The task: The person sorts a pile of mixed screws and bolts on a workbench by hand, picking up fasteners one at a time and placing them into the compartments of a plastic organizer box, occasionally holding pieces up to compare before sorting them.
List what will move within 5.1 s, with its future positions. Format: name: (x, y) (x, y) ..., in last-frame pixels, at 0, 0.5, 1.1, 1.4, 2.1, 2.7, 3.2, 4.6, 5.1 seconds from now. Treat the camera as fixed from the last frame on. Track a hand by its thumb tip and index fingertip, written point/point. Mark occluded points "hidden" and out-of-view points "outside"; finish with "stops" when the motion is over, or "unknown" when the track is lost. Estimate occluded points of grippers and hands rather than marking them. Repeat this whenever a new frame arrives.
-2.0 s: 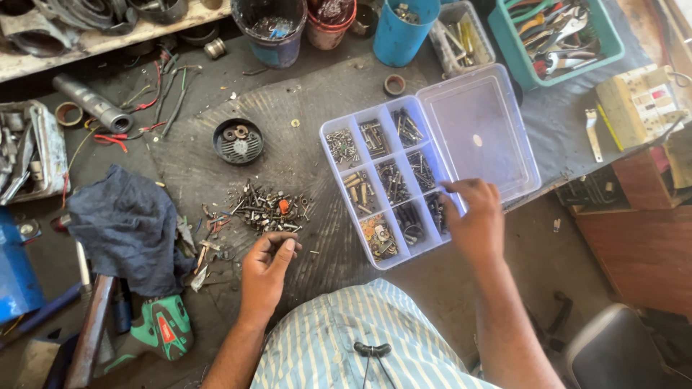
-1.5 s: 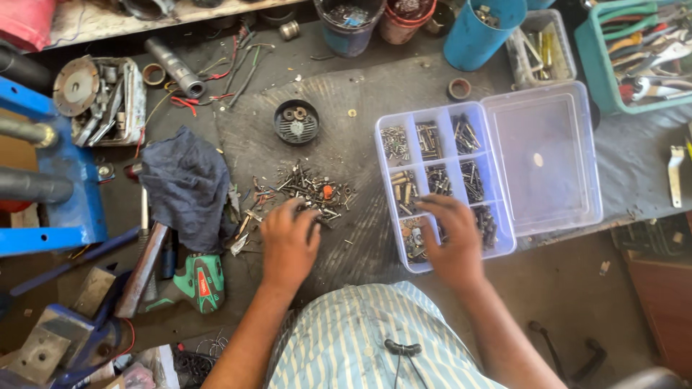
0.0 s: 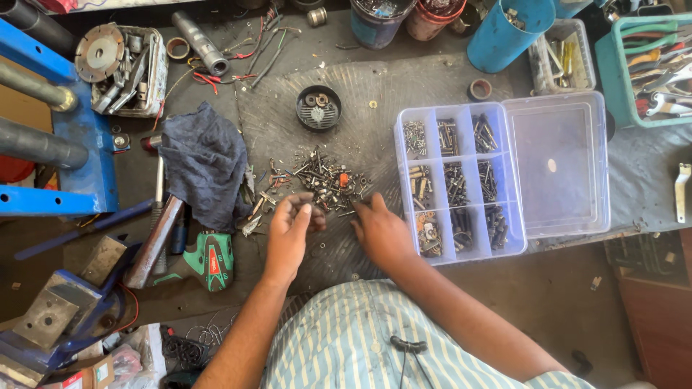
dark steel bolt: (315, 219) (325, 217) (313, 211) hidden hidden (331, 195) (376, 224) (426, 186) (421, 193)
long silver screw: hidden hidden hidden hidden (370, 199) (381, 213) (442, 221) (519, 194) hidden
black bolt: hidden hidden hidden hidden hidden (387, 193) (455, 206) (535, 184) (503, 191)
left hand: (315, 200)/(318, 189) (330, 214)/(335, 199) (331, 205)/(324, 195) (325, 194)/(313, 167) (322, 185)/(321, 171) (324, 190)/(343, 182) (363, 221)/(386, 198) (433, 192)/(432, 181) (438, 190)/(438, 177)
right hand: (351, 221)/(353, 202) (352, 225)/(358, 219) (350, 212)/(350, 199) (366, 185)/(358, 180) (351, 176)/(347, 180) (392, 192)/(382, 195) (463, 203)/(449, 199) (540, 186)/(531, 183) (506, 195)/(500, 191)

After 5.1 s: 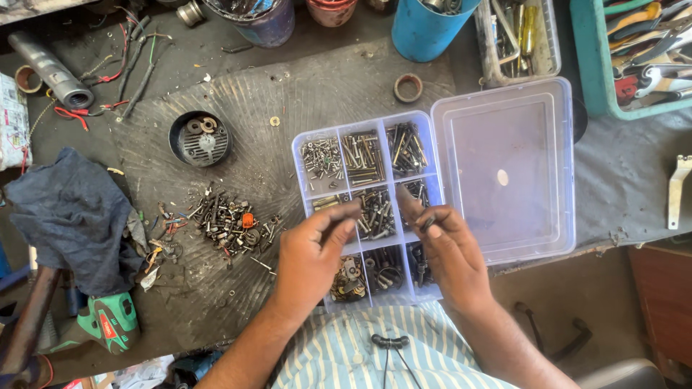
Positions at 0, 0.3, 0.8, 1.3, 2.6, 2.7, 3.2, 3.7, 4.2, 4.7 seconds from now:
dark steel bolt: (331, 229) (348, 231) (355, 245) (360, 244) hidden hidden hidden hidden hidden hidden
black bolt: (427, 223) (426, 219) (411, 238) hidden hidden hidden hidden hidden hidden hidden
left hand: (350, 225)/(355, 205) (339, 227)/(358, 204) (348, 241)/(357, 224) (353, 242)/(359, 220) (330, 246)/(338, 231) (331, 246)/(339, 231) (314, 247)/(322, 232) (311, 246)/(318, 234) (245, 249)/(237, 237) (253, 253)/(247, 244)
right hand: (431, 228)/(423, 224) (432, 224)/(418, 218) (419, 243)/(414, 239) (383, 266)/(388, 228) (420, 154)/(425, 141) (410, 140)/(414, 121) (446, 224)/(448, 210) (455, 209)/(464, 192) (382, 247)/(383, 233) (293, 286)/(289, 272)

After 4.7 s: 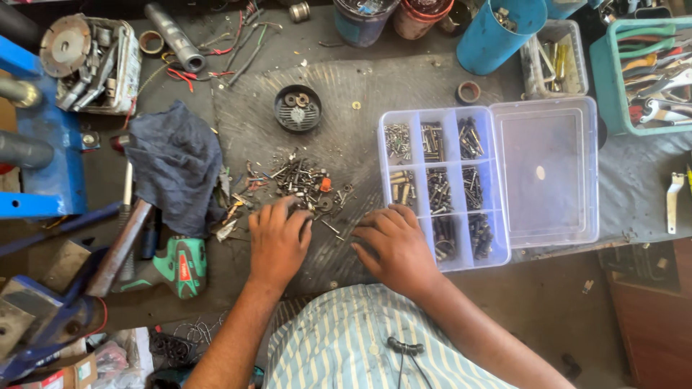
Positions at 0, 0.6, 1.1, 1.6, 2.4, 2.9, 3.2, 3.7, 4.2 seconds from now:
short cylindrical metal fitting: hidden hidden hidden (298, 220) (307, 236) (385, 253) (442, 243) (477, 239) (473, 233)
short silver pin: hidden hidden hidden (316, 214) (331, 238) hidden hidden hidden hidden
left hand: (310, 226)/(308, 215) (303, 225)/(299, 201) (297, 239)/(296, 222) (286, 223)/(286, 213) (295, 221)/(304, 224) (382, 253)/(380, 244) (438, 251)/(431, 239) (466, 239)/(455, 229) (458, 234)/(457, 226)
right hand: (359, 249)/(356, 235) (321, 228)/(318, 204) (327, 224)/(337, 218) (323, 225)/(326, 213) (339, 233)/(334, 224) (386, 269)/(391, 236) (441, 249)/(457, 232) (485, 248)/(496, 229) (484, 243)/(486, 220)

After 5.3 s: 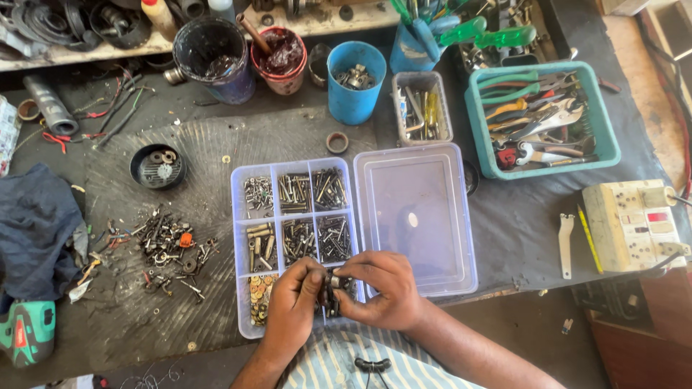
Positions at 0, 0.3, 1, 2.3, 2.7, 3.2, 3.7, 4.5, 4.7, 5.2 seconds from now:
short cylindrical metal fitting: (334, 281) (327, 280) (336, 278) (339, 273) (340, 275) (343, 278) (347, 287) (338, 289) stops
short silver pin: hidden hidden hidden hidden hidden hidden hidden (401, 224) (422, 261) hidden
left hand: (322, 274)/(327, 285) (323, 280)/(323, 272) (327, 279)/(324, 270) (342, 286)/(345, 280) (344, 286)/(337, 276) (348, 290)/(339, 277) (347, 300)/(340, 288) (339, 303)/(337, 294) (339, 304)/(336, 296) (335, 303)/(331, 293)
right hand: (338, 291)/(343, 271) (333, 293)/(335, 272) (342, 290)/(342, 270) (342, 288)/(341, 264) (344, 290)/(343, 266) (346, 294)/(345, 268) (349, 288)/(351, 276) (408, 204)/(395, 203) (426, 274)/(416, 267) (506, 67)/(515, 40)

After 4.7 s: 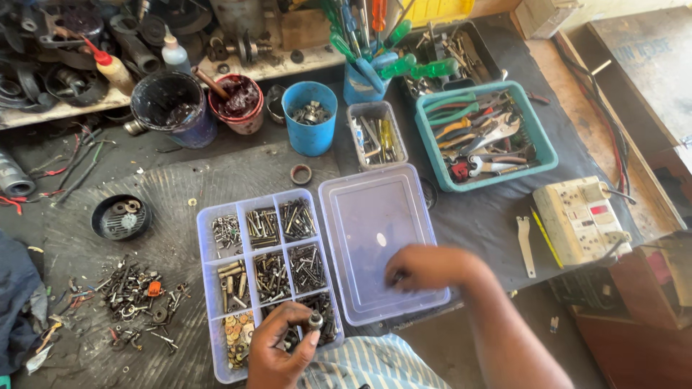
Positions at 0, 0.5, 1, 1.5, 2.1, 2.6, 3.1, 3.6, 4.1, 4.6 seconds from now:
short cylindrical metal fitting: (315, 321) (311, 320) (343, 315) (490, 157) hidden hidden hidden hidden hidden hidden
left hand: (317, 334)/(314, 326) (313, 333)/(308, 323) (334, 329)/(331, 320) (323, 325)/(326, 318) (313, 329)/(314, 313) (196, 327)/(194, 316) (194, 319)/(184, 301) (178, 294)/(168, 287) (125, 276)/(121, 264) (186, 301)/(190, 274)
right hand: (401, 291)/(391, 286) (442, 92)/(446, 69) (352, 325)/(336, 307) (471, 151)/(476, 135) (347, 290)/(345, 274) (283, 333)/(279, 316) (206, 331)/(204, 313) (212, 327)/(213, 309) (215, 325)/(218, 308) (221, 326)/(224, 308)

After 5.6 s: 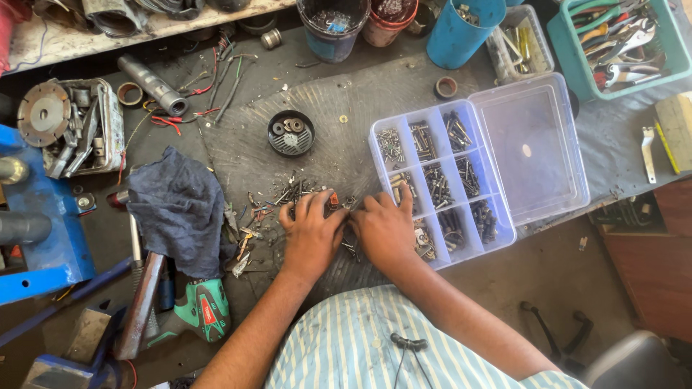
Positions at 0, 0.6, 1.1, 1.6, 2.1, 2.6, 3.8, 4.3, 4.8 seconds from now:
left hand: (342, 227)/(346, 210) (328, 208)/(325, 203) (339, 206)/(341, 195) (340, 211)/(334, 205) (434, 190)/(430, 180) (465, 175)/(470, 154) (376, 241)/(375, 228) (348, 247)/(346, 235) (321, 266)/(318, 254)
right hand: (352, 225)/(357, 217) (383, 223)/(379, 212) (356, 209)/(352, 208) (356, 267)/(365, 261) (474, 203)/(477, 197) (478, 181)/(475, 177) (472, 191)/(468, 181) (482, 175)/(485, 166) (447, 190)/(443, 168)

